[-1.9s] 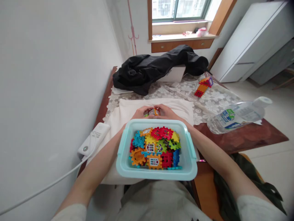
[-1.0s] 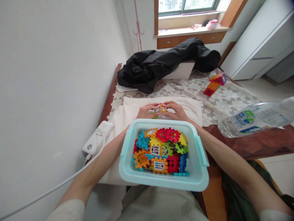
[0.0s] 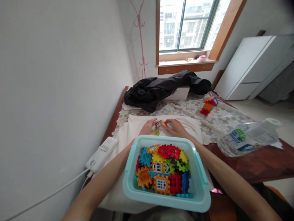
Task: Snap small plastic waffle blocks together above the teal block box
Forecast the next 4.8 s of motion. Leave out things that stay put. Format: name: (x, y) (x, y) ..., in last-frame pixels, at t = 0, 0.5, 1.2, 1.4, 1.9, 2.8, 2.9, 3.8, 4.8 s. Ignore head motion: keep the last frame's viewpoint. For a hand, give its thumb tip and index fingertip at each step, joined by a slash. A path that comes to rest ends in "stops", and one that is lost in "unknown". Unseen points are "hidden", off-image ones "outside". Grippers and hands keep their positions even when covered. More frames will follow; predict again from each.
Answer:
left hand: (158, 132)/(159, 120) (158, 131)/(159, 123) (160, 127)/(161, 126) (160, 127)/(161, 128) (161, 132)/(162, 121) (161, 130)/(162, 122) (162, 132)/(162, 121) (162, 126)/(161, 121) (162, 128)/(162, 122)

